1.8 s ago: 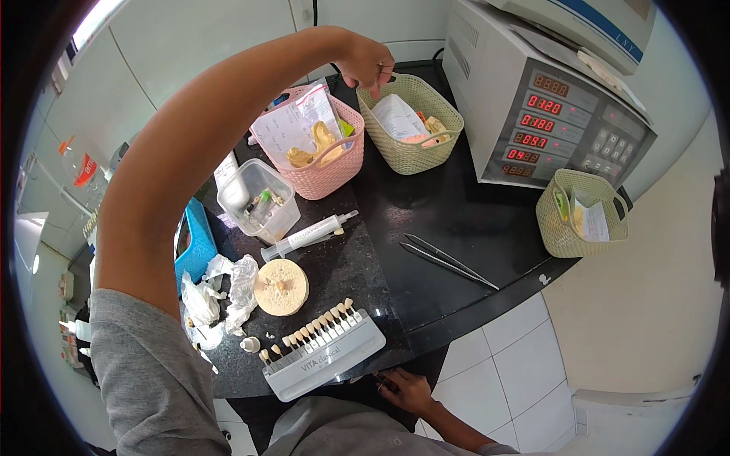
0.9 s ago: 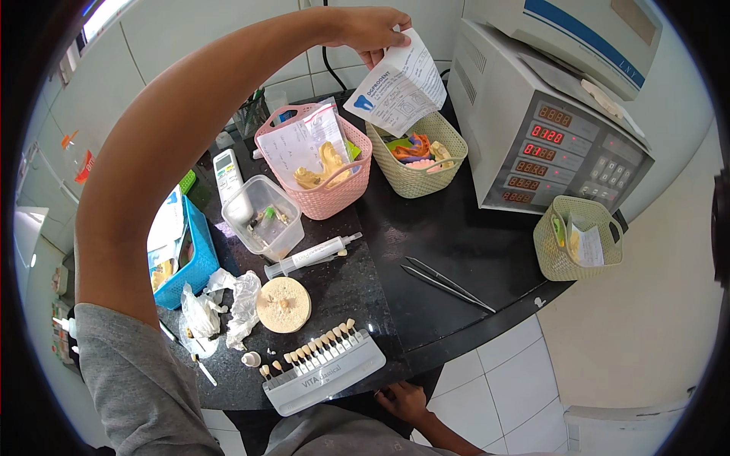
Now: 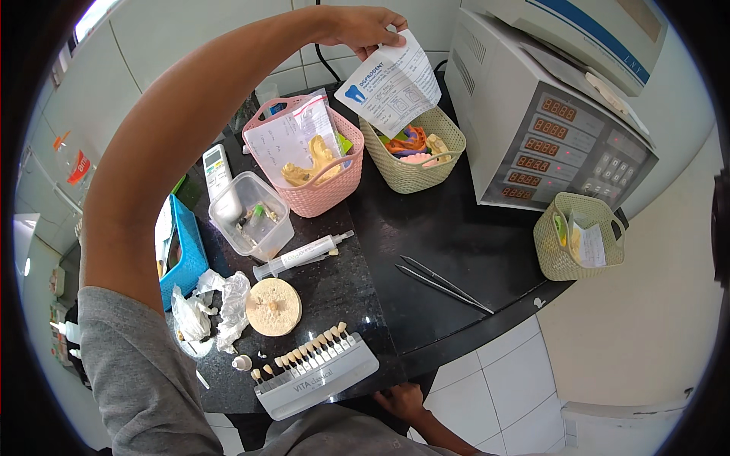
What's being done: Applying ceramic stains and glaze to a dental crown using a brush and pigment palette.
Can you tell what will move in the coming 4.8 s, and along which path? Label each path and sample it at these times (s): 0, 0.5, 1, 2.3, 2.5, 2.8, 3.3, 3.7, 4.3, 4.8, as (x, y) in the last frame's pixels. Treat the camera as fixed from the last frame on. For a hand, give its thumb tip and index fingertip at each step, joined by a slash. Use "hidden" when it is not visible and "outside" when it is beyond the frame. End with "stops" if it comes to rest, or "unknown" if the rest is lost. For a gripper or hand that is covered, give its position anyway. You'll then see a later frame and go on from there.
white printed paper form with blue tooth logo: (391, 85) (388, 98) (387, 97) (388, 106) stops
steel ring-handled forceps: hidden hidden hidden hidden hidden hidden hidden hidden (341, 454) outside
left hand: (409, 42)/(401, 45) (408, 58)/(405, 57) (404, 59)/(403, 55) (433, 137)/(440, 134) (438, 144)/(440, 140) (433, 142)/(436, 136) (433, 142)/(436, 135) (437, 102)/(440, 96) (147, 428)/(148, 414) (137, 435)/(128, 413)
right hand: (375, 393)/(383, 390) (374, 394)/(384, 389) (376, 405)/(381, 381) (373, 394)/(387, 392) (373, 393)/(387, 392) (373, 392)/(386, 390) (374, 389)/(385, 384) (376, 391)/(379, 379) outside/(335, 453) outside

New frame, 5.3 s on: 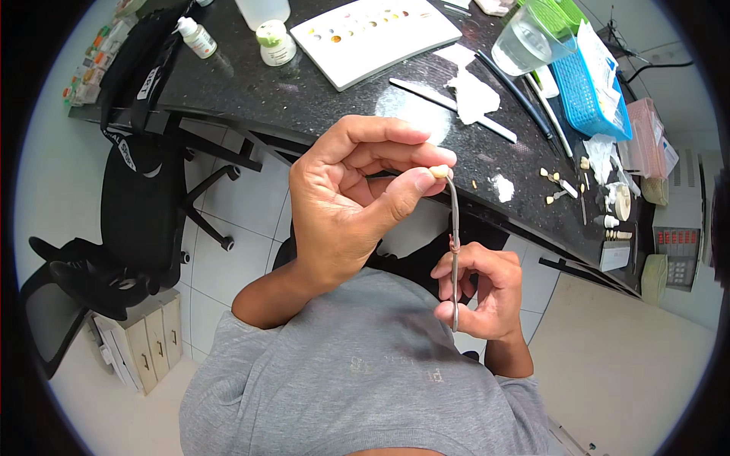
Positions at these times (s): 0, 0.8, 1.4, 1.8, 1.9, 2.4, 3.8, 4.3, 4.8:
ceramic dental crown: (439, 171) (437, 173) (365, 149) (320, 169) (315, 176) (316, 181) (335, 142) (338, 153) (340, 152)
steel ring-handled forceps: (455, 249) (441, 256) (400, 202) (368, 196) (365, 196) (364, 197) (367, 185) stops
dark-handled fine brush: (516, 93) (516, 93) (509, 83) (575, 90) (589, 66) (511, 26) (404, 130) (396, 152) (384, 148)
left hand: (425, 174)/(414, 129) (441, 240)/(451, 195) (386, 189)/(397, 173) (349, 184)/(359, 178) (347, 189)/(357, 182) (346, 188)/(361, 187) (349, 158)/(367, 164) (349, 166)/(364, 162) (352, 168)/(368, 164)
right hand: (430, 307)/(438, 275) (414, 313)/(410, 272) (549, 132)/(543, 106) (559, 118)/(565, 104) (544, 71)/(553, 65) (485, 39)/(488, 27) (429, 174)/(455, 131) (389, 172)/(404, 141) (385, 158)/(403, 144)

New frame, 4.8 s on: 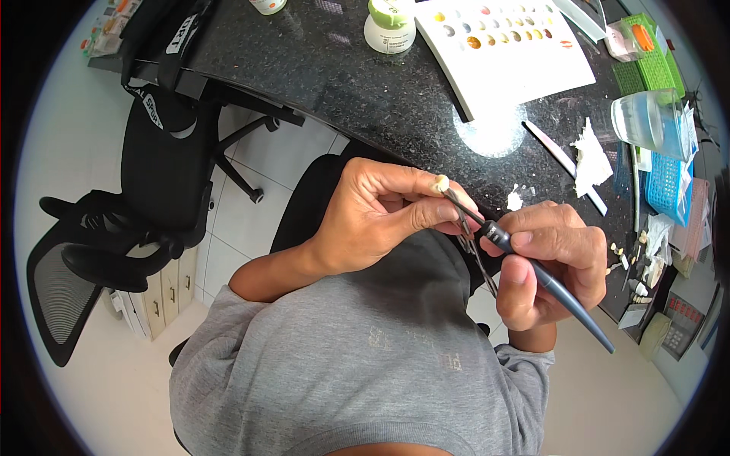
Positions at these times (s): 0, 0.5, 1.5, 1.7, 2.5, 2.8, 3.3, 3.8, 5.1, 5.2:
ceramic dental crown: (440, 184) (434, 160) (430, 158) (429, 157) (437, 165) (439, 166) (445, 166) (447, 164) (440, 159) (438, 158)
steel ring-handled forceps: (467, 236) (453, 250) (446, 253) (446, 253) (454, 248) (454, 248) (455, 247) (455, 249) (450, 253) (450, 252)
dark-handled fine brush: (532, 264) (544, 247) (522, 235) (521, 236) (522, 227) (520, 225) (526, 231) (517, 231) stops
left hand: (452, 209)/(468, 207) (442, 205)/(464, 209) (434, 205)/(461, 214) (434, 204)/(461, 213) (444, 208)/(465, 210) (444, 207)/(464, 207) (447, 209)/(468, 207) (449, 209)/(469, 205) (438, 203)/(466, 208) (437, 203)/(465, 208)
right hand: (514, 248)/(533, 232) (515, 249)/(543, 227) (510, 233)/(525, 217) (509, 234)/(525, 219) (517, 239)/(531, 220) (512, 248)/(532, 227) (505, 256)/(538, 240) (505, 255)/(531, 238) (505, 250)/(527, 235) (509, 250)/(529, 234)

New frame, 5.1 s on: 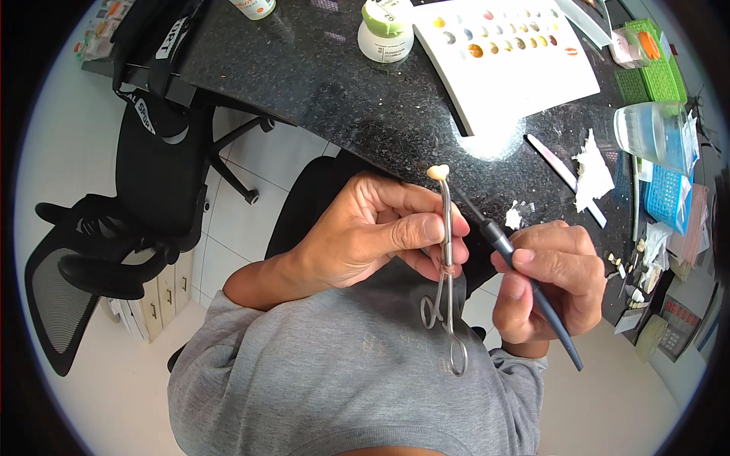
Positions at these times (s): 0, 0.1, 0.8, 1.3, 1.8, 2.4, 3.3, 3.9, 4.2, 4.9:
ceramic dental crown: (438, 172) (436, 172) (438, 224) (427, 238) (418, 244) (449, 189) (438, 162) stops
steel ring-handled forceps: (447, 269) (447, 269) (398, 267) (404, 259) (418, 235) (426, 257) (428, 257) (430, 261) (431, 262) (440, 266)
dark-handled fine brush: (520, 269) (518, 271) (678, 206) (652, 147) (652, 148) (695, 232) (525, 266) (530, 259) (524, 265) (537, 261)
left hand: (436, 219)/(464, 223) (435, 219)/(463, 222) (416, 245)/(438, 240) (412, 237)/(429, 219) (411, 241)/(426, 225) (431, 237)/(433, 213) (421, 202)/(435, 196) (415, 211)/(441, 204) (418, 214)/(441, 206) (424, 214)/(445, 207)
right hand: (503, 269)/(526, 254) (507, 269)/(528, 254) (665, 174)/(669, 154) (624, 117)/(629, 109) (621, 116)/(627, 109) (695, 241)/(700, 207) (495, 260)/(533, 247) (487, 261)/(530, 247) (488, 260)/(530, 247) (507, 266)/(540, 253)

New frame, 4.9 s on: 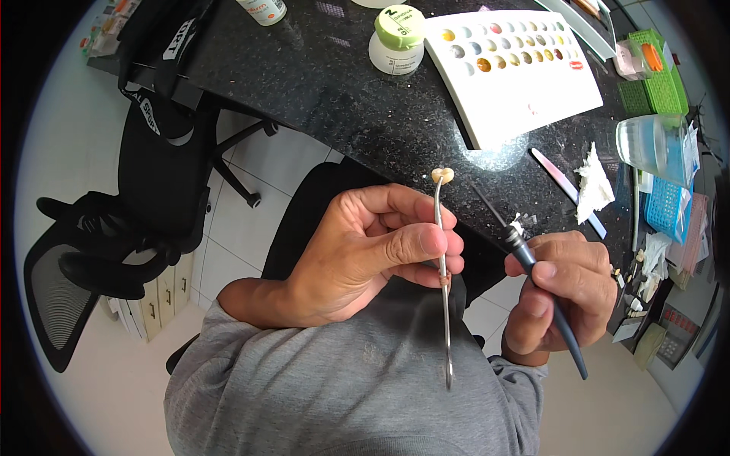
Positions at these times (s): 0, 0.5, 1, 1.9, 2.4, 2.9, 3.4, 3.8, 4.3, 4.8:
steel ring-handled forceps: (444, 277) (428, 270) (424, 270) (421, 268) (426, 266) (428, 270) (431, 271) (434, 273) (447, 279) (442, 279)
dark-handled fine brush: (537, 274) (534, 270) (519, 275) (524, 276) (522, 275) (539, 268) (521, 267) (519, 268) (521, 272) (510, 273)
left hand: (429, 227)/(449, 219) (414, 219)/(447, 212) (410, 215)/(447, 210) (413, 214)/(450, 214) (415, 217)/(450, 216) (415, 220)/(446, 216) (413, 220)/(447, 214) (412, 220)/(449, 214) (426, 232)/(437, 221) (417, 228)/(445, 217)
right hand: (508, 278)/(541, 267) (504, 276)/(539, 261) (494, 275)/(528, 264) (499, 278)/(535, 264) (501, 279)/(535, 266) (502, 295)/(541, 276) (507, 292)/(533, 263) (491, 283)/(527, 267) (490, 276)/(530, 265) (484, 275)/(521, 264)

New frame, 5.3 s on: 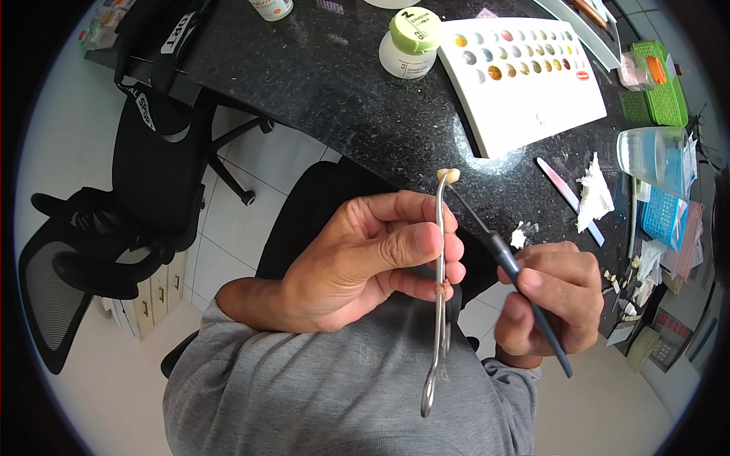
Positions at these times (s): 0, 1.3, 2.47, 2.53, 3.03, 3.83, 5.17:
ceramic dental crown: (448, 176) (456, 193) (455, 197) (456, 195) (432, 222) (426, 243) (453, 184)
steel ring-handled forceps: (440, 288) (454, 277) (448, 280) (449, 280) (443, 281) (438, 285) (438, 253)
dark-handled fine brush: (518, 277) (530, 288) (532, 297) (550, 296) (691, 214) (652, 133) (606, 281)
left hand: (422, 228)/(453, 220) (459, 254)/(447, 229) (465, 258)/(448, 234) (466, 255)/(448, 233) (440, 273)/(430, 247) (427, 273)/(429, 258) (436, 231)/(447, 208)
right hand: (495, 286)/(534, 274) (517, 312)/(543, 285) (513, 299)/(545, 288) (531, 311)/(558, 293) (677, 170)/(679, 156) (615, 104)/(621, 97) (607, 318)/(631, 273)

